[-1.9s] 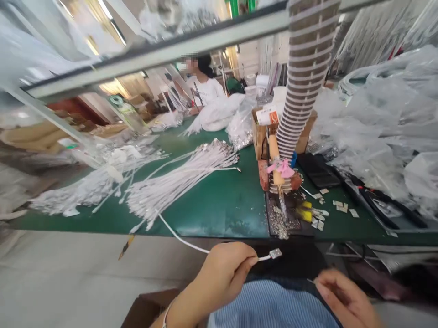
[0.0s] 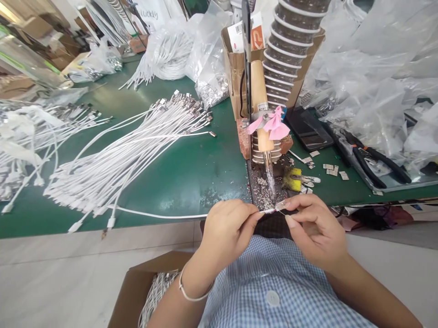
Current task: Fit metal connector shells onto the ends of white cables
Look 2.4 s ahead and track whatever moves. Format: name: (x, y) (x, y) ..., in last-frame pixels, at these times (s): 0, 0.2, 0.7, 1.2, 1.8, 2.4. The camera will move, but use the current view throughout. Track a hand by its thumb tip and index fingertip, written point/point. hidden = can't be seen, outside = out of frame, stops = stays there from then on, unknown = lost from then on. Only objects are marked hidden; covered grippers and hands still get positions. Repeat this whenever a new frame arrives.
thin solder wire: (283, 214) (283, 215) (282, 224) (285, 224) (284, 213) (282, 221)
left hand: (258, 213)/(256, 216) (257, 213)/(256, 215) (258, 223)/(259, 226) (259, 225)/(258, 228) (258, 214)/(258, 217) (258, 221)/(257, 224)
right hand: (290, 220)/(290, 222) (290, 220)/(291, 224) (291, 230)/(291, 234) (292, 230)/(293, 234) (288, 219)/(290, 221) (290, 227)/(291, 230)

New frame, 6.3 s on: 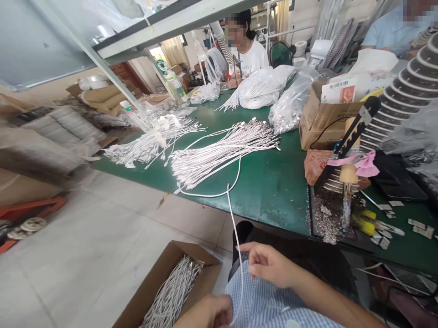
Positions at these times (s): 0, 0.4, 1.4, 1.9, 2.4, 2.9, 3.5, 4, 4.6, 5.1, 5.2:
white cable with metal connector: (240, 260) (240, 247) (211, 198) (312, 278) (320, 274) (329, 268) (332, 268) (328, 249) (330, 234) stops
thin solder wire: hidden hidden hidden hidden (345, 266) (349, 265) (353, 266) (352, 256) (348, 239) stops
left hand: outside (233, 231)/(239, 224) (213, 189)/(217, 194) (320, 279)/(326, 297) (326, 268)/(321, 287) (330, 268)/(327, 279) (332, 267)/(330, 278) (326, 247)/(321, 256) (327, 234)/(320, 244) (329, 232)/(323, 241) (329, 232)/(323, 241)
right hand: (248, 271)/(255, 269) (244, 271)/(245, 271) (269, 274)/(274, 279) (365, 292)/(361, 297) (352, 277)/(350, 267) (357, 278)/(357, 268) (360, 277)/(361, 270) (361, 264)/(363, 266) (356, 248)/(359, 251) (358, 245)/(360, 248) (357, 245)/(359, 247)

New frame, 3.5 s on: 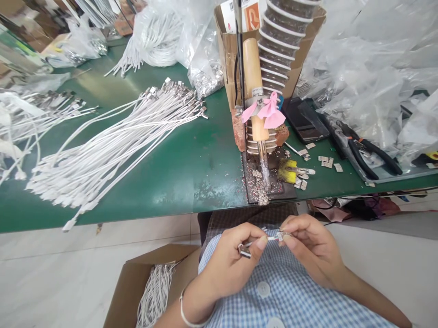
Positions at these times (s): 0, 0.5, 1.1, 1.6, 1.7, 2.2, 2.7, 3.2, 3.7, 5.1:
white cable with metal connector: (265, 241) (261, 221) (260, 206) (261, 204) (261, 204) (262, 205) (260, 210) (262, 215) (262, 215) (262, 245)
thin solder wire: (280, 231) (280, 219) (275, 206) (275, 204) (275, 204) (276, 204) (272, 211) (275, 215) (276, 215) (284, 242)
left hand: (264, 240)/(266, 248) (259, 222)/(258, 229) (257, 209)/(255, 218) (258, 207)/(256, 215) (258, 206)/(257, 215) (259, 206)/(256, 216) (258, 211)/(256, 220) (258, 217)/(258, 225) (257, 217)/(258, 226) (259, 228)/(259, 239)
right hand: (286, 238)/(285, 235) (287, 224)/(288, 227) (282, 212)/(283, 215) (283, 209)/(283, 212) (282, 209)/(283, 212) (283, 210)/(284, 213) (281, 218)/(282, 220) (283, 222)/(284, 224) (284, 221)/(285, 223) (286, 240)/(288, 239)

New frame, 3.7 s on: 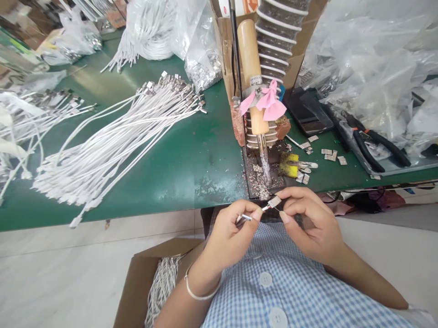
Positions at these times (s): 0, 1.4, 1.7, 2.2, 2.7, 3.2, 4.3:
white cable with metal connector: (263, 210) (263, 239) (265, 243) (265, 243) (265, 224) (262, 201) (262, 199)
thin solder wire: (277, 210) (285, 237) (280, 220) (278, 220) (287, 210) (274, 201) (275, 201)
left hand: (258, 212)/(258, 220) (260, 223)/(260, 233) (269, 243)/(270, 250) (266, 244)/(270, 249) (262, 228)/(264, 233) (260, 205)/(260, 209) (260, 204)/(260, 208)
right hand: (285, 216)/(285, 218) (287, 234)/(289, 233) (288, 226)/(286, 229) (286, 224)/(284, 227) (290, 214)/(291, 214) (282, 205)/(282, 209) (283, 206)/(284, 210)

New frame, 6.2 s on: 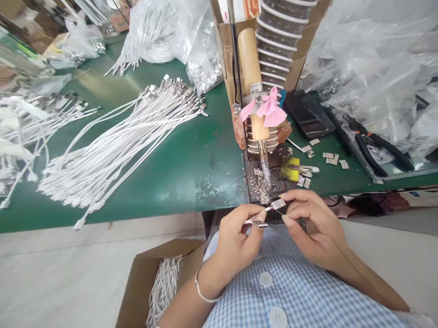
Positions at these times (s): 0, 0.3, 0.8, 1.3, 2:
thin solder wire: (279, 212) (278, 208) (276, 204) (276, 207) (283, 222)
left hand: (261, 217)/(266, 215) (262, 213)/(266, 212) (262, 209)/(265, 209) (262, 211)/(264, 211) (261, 224)/(267, 224)
right hand: (288, 219)/(289, 221) (287, 215)/(287, 217) (282, 208)/(283, 209) (283, 214)/(284, 216) (290, 229)/(290, 230)

